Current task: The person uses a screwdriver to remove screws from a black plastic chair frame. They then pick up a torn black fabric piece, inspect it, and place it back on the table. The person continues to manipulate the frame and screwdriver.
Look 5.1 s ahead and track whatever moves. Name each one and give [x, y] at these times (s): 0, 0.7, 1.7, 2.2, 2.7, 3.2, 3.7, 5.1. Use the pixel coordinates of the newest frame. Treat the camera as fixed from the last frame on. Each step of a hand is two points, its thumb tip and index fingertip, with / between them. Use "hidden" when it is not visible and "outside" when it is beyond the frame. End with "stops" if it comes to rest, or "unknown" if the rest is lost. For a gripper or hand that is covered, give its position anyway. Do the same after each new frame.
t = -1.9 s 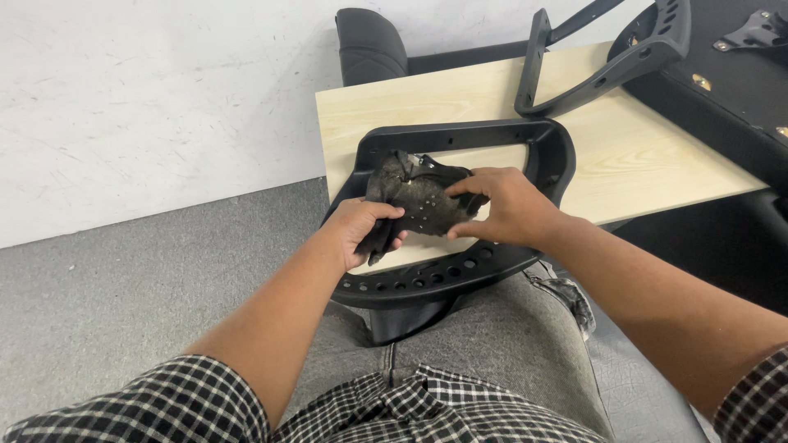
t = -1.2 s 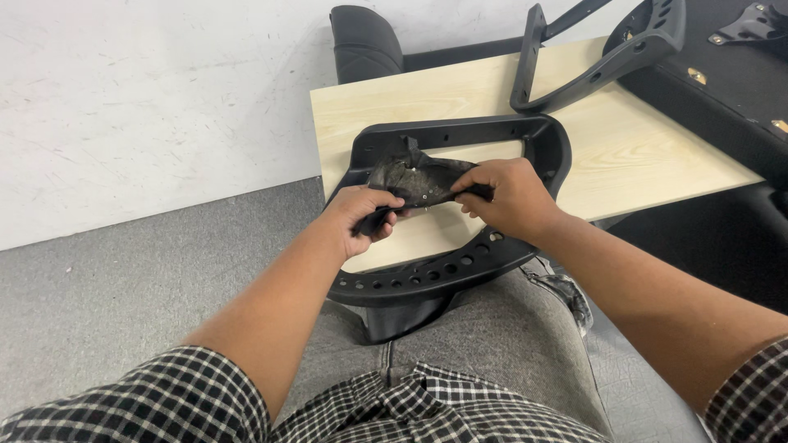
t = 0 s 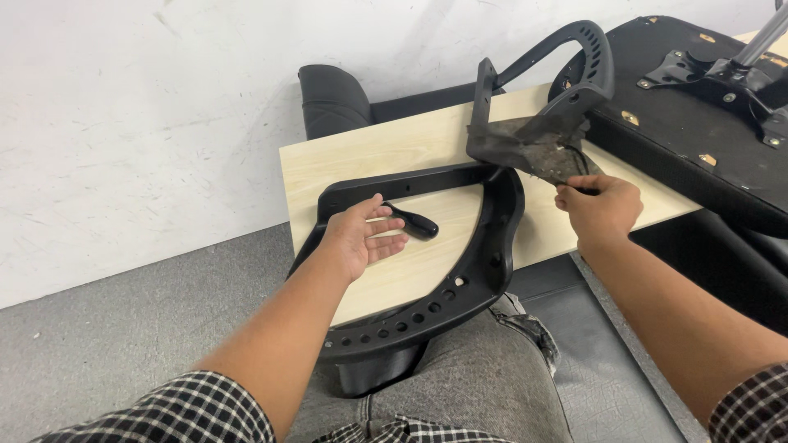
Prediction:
torn black fabric piece: [539, 150] [552, 174] [562, 180] stops
black-handled screwdriver: [410, 221] [410, 221] [410, 221] [410, 221] [410, 221] [430, 225] [426, 233] [349, 176]
black plastic armrest frame: [483, 268] [483, 268] [483, 268] [483, 268] [483, 268] [510, 265] [508, 264] [448, 199]
left hand: [379, 197]/[388, 212] [388, 219]/[388, 230] [360, 268]/[352, 231] [357, 273]/[343, 239] [372, 283]/[338, 234] [338, 260]/[311, 235] [341, 265]/[305, 257] [290, 229]/[310, 273]
right hand: [562, 191]/[568, 186] [544, 214]/[558, 195] [432, 267]/[426, 235] [425, 267]/[417, 240] [419, 265]/[416, 235] [423, 266]/[420, 237] [439, 266]/[429, 247] [413, 243]/[417, 246]

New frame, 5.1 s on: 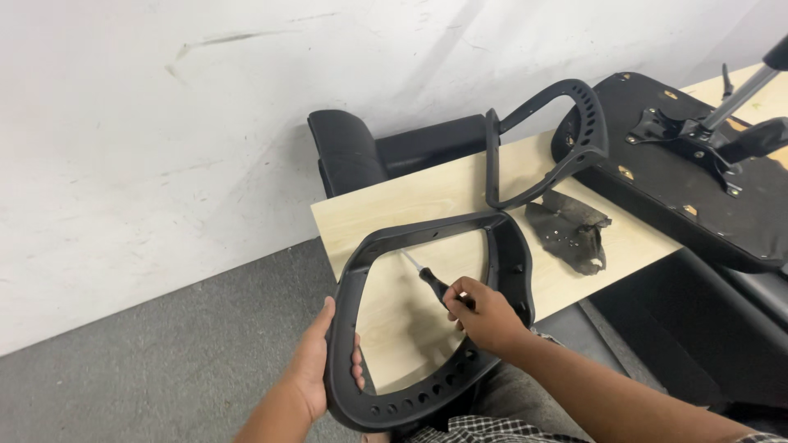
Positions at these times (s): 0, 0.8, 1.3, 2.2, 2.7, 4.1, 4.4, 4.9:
black-handled screwdriver: [435, 282] [384, 300] [381, 309] [385, 300] [388, 288] [404, 289] [409, 308] [437, 290]
black plastic armrest frame: [513, 289] [458, 279] [456, 281] [465, 265] [470, 270] [468, 245] stops
curved gray trim strip: hidden hidden hidden hidden hidden [366, 325] [356, 311] [328, 283]
left hand: [327, 298]/[353, 343] [298, 295]/[334, 334] [312, 298]/[349, 322] [321, 293]/[367, 307] [326, 297]/[378, 297] [303, 311]/[302, 332] [291, 306]/[294, 322] [275, 279]/[276, 312]
right hand: [446, 303]/[448, 304] [418, 315]/[406, 322] [415, 315]/[398, 321] [396, 304]/[405, 324] [389, 308]/[389, 319] [402, 346]/[430, 323] [417, 341]/[435, 331] [443, 311]/[453, 291]

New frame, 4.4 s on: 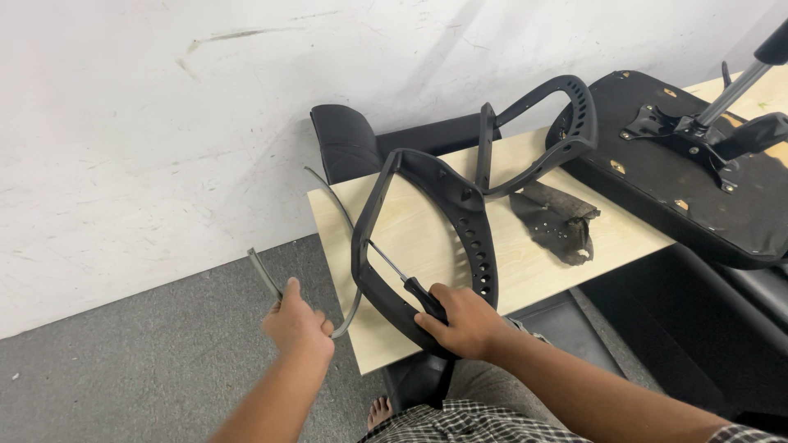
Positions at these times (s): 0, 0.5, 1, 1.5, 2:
black-handled screwdriver: [411, 284] [438, 271] [392, 255] stops
curved gray trim strip: [358, 289] [333, 259] [381, 234] [416, 250] [408, 234]
left hand: [295, 282]/[298, 296] [281, 253]/[282, 284] [303, 235]/[302, 273] [338, 251]/[338, 288] [336, 274]/[355, 296]
right hand: [418, 318]/[434, 311] [443, 293]/[453, 275] [436, 285]/[441, 266] [413, 287]/[414, 279] [401, 301]/[415, 257]

